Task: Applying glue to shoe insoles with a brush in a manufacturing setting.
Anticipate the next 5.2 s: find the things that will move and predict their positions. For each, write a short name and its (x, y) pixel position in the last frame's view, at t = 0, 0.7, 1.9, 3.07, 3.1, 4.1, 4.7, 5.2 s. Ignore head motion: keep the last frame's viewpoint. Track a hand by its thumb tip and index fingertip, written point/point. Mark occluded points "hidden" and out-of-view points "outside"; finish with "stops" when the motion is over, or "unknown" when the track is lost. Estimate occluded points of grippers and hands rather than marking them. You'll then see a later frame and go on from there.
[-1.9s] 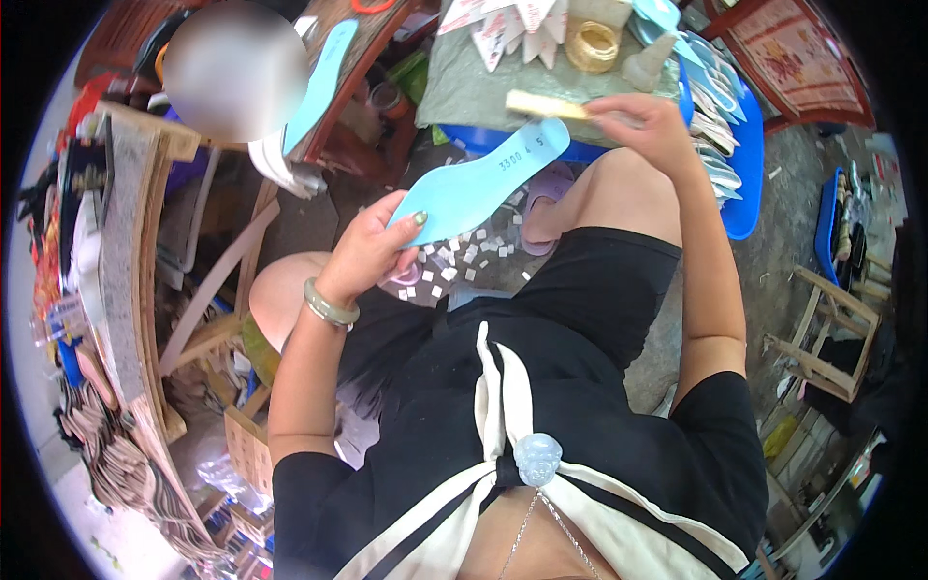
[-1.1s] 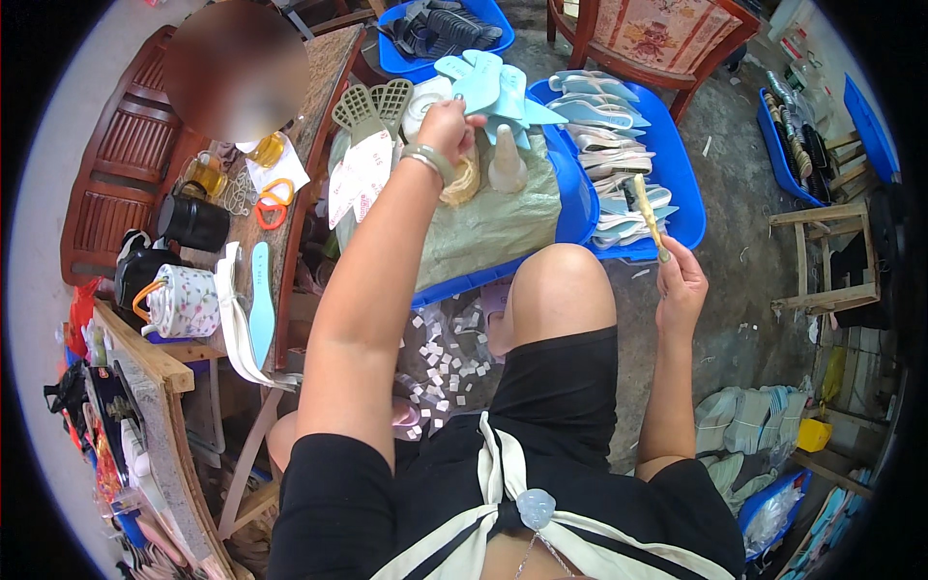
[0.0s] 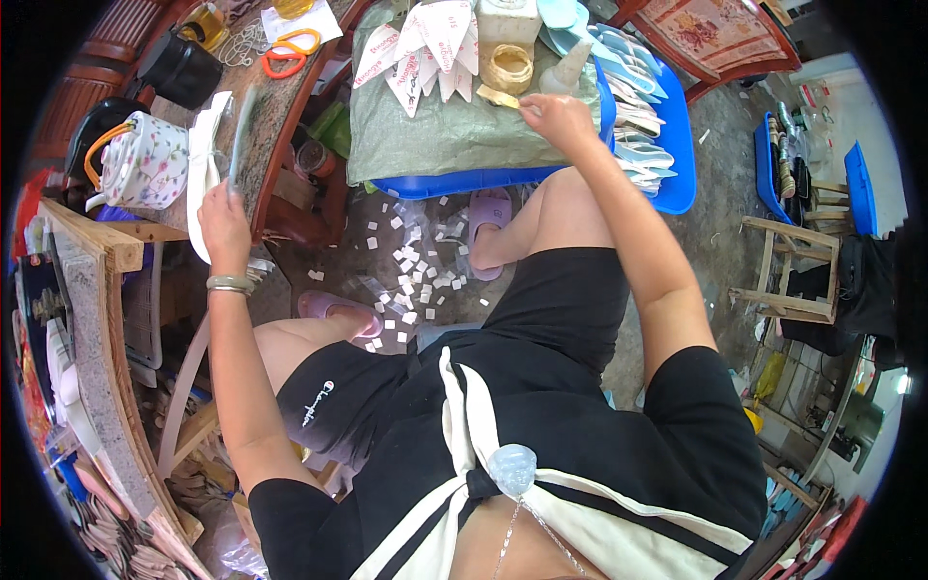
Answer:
light blue insole: (241, 138) (329, 237) (337, 284) (347, 269) (346, 270) (335, 263) (343, 265) (341, 268)
glue brush: (509, 100) (429, 233) (425, 181) (376, 267) (381, 253) (379, 165) (416, 135) (406, 177)
left hand: (235, 195)/(222, 181) (333, 284)/(337, 261) (328, 339)/(335, 319) (344, 330)/(343, 313) (343, 332)/(341, 314) (328, 329)/(334, 310) stops
right hand: (522, 112)/(522, 107) (470, 242)/(457, 226) (459, 192)/(450, 178) (417, 273)/(406, 260) (417, 258)/(408, 244) (416, 174)/(407, 158) (460, 152)/(449, 135) (447, 180)/(435, 166)

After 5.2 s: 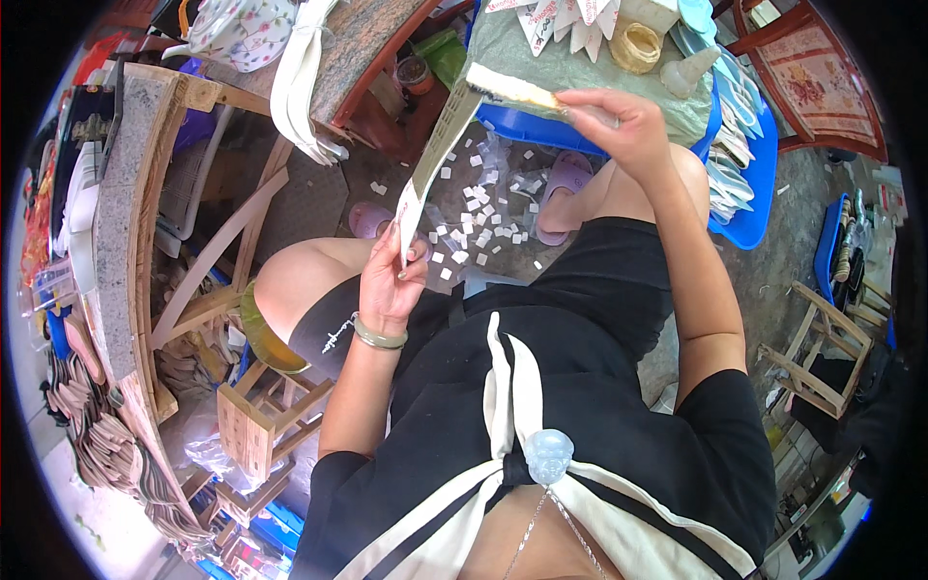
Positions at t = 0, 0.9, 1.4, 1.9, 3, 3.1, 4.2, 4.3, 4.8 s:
light blue insole: (431, 167) (414, 176) (414, 168) (428, 169) (438, 177) (436, 173) (442, 154) (443, 161) (457, 195)
glue brush: (532, 97) (492, 107) (474, 182) (471, 153) (653, 47) (652, 50) (532, 121) (546, 111) (551, 120)
left hand: (392, 230)/(407, 209) (394, 221)/(410, 212) (389, 216)/(401, 195) (406, 216)/(411, 207) (418, 215)/(413, 219) (418, 211)/(418, 217) (409, 198)/(422, 201) (404, 204)/(418, 206) (403, 219)/(419, 220)
right hand: (572, 114)/(563, 98) (524, 133)/(519, 116) (510, 208)/(500, 189) (510, 179)/(498, 163) (670, 60)/(668, 56) (669, 63)/(669, 60) (567, 146)/(560, 130) (577, 135)/(571, 120) (593, 124)/(582, 111)

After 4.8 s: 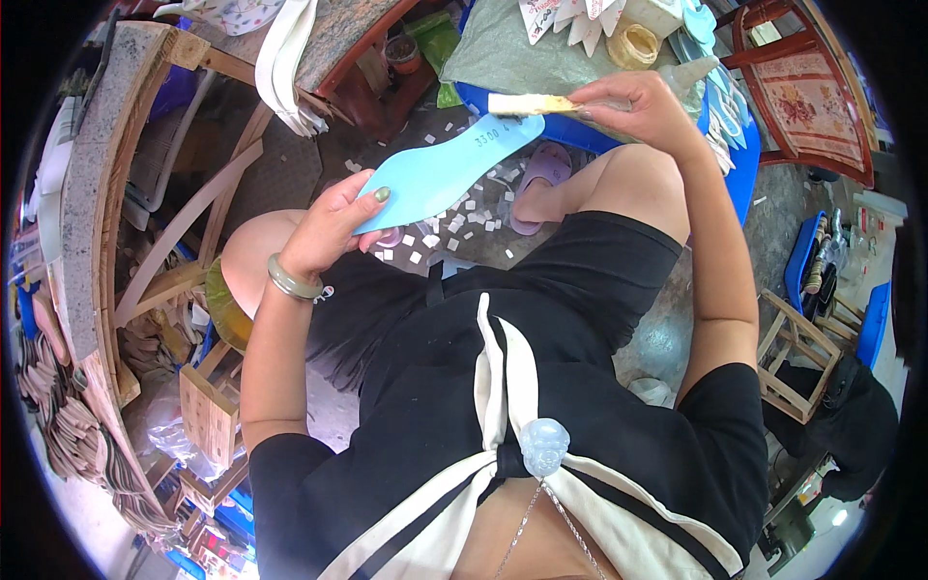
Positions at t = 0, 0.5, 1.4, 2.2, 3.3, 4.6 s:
light blue insole: (442, 171) (452, 183) (522, 102) (702, 6) hidden hidden
glue brush: (545, 104) (456, 147) (588, 121) (687, 196) (646, 38) (667, 37)
left hand: (384, 192)/(399, 195) (418, 200)/(424, 194) (477, 134)/(482, 132) (698, 8)/(699, 18) (473, 112)/(482, 107) (457, 125)/(464, 115)
right hand: (587, 112)/(577, 99) (509, 143)/(492, 129) (600, 157)/(603, 139) (692, 235)/(689, 217) (661, 25)/(660, 25) (686, 99)/(705, 90)

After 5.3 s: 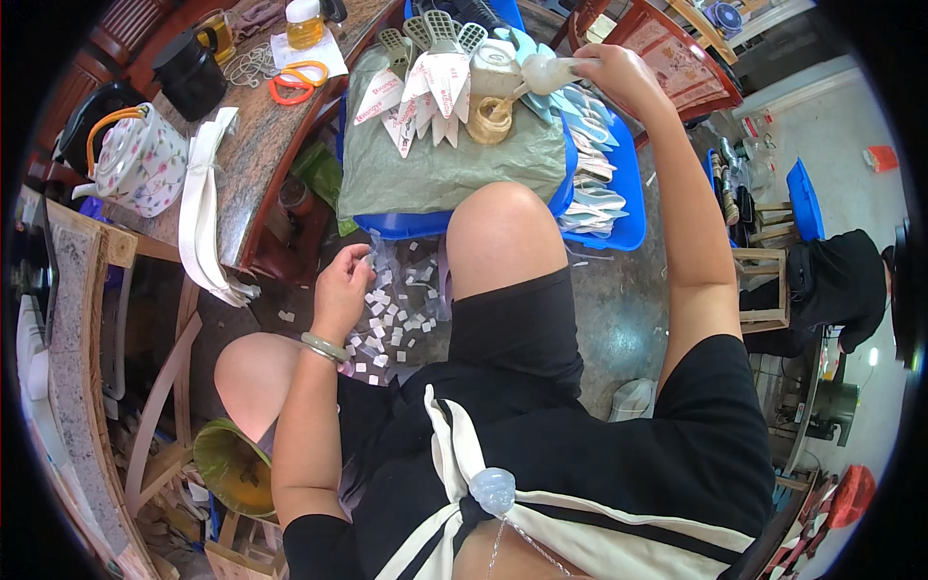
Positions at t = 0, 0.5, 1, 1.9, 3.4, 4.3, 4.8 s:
translucent plastic bottle-top cover: (550, 72) (516, 85) (514, 112) (480, 112) (487, 107) (492, 97) (492, 97)
bundle of white strips: (200, 210) (200, 210) (200, 210) (200, 210) (200, 210) (204, 194) (203, 190)
left hand: (364, 263)/(366, 252) (363, 255)/(365, 243) (374, 252)/(376, 240) (360, 265)/(360, 251) (363, 273)/(358, 259) (206, 214)/(179, 204) (205, 191)/(184, 180)
right hand: (577, 67)/(581, 55) (536, 76)/(538, 62) (527, 96)/(532, 85) (492, 95)/(493, 87) (483, 108)/(491, 81) (334, 259)/(325, 246) (242, 188)/(224, 165)

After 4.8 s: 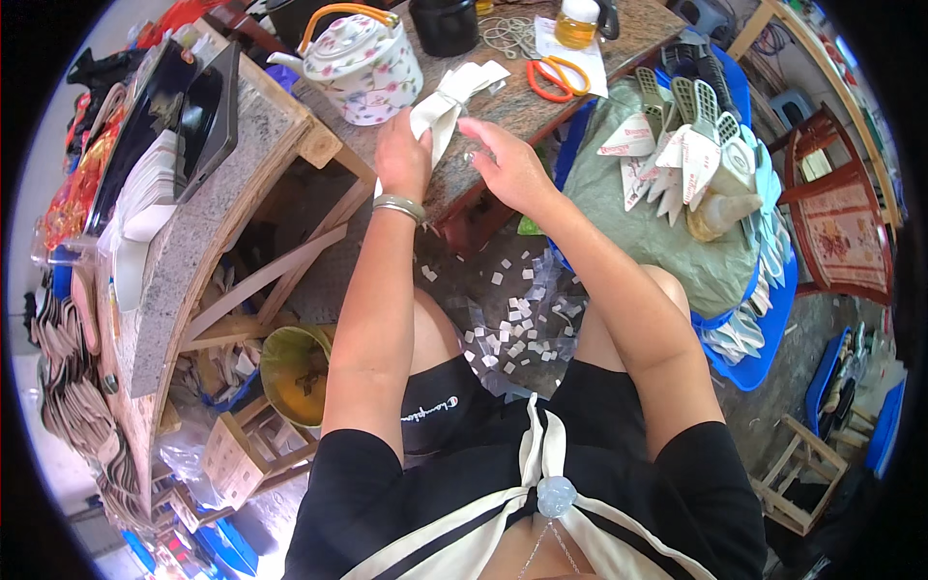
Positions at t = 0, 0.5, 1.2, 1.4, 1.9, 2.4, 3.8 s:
bundle of white strips: (428, 130) (434, 156) (443, 180) (447, 159) (461, 153) (414, 193) (469, 72)
white tie band: (454, 96) (443, 106) (446, 116) (466, 103) (565, 36) (498, 56) hidden
left hand: (429, 131)/(411, 109) (435, 158)/(418, 126) (431, 138)/(432, 107) (460, 147)/(460, 127) (512, 188)/(488, 146) (419, 140)/(427, 132) (458, 144)/(437, 110)
right hand: (476, 155)/(467, 123) (448, 136)/(455, 89) (456, 131)/(449, 115) (463, 117)/(445, 111) (526, 49)/(531, 50) (523, 63)/(530, 69) (557, 28)/(570, 25)

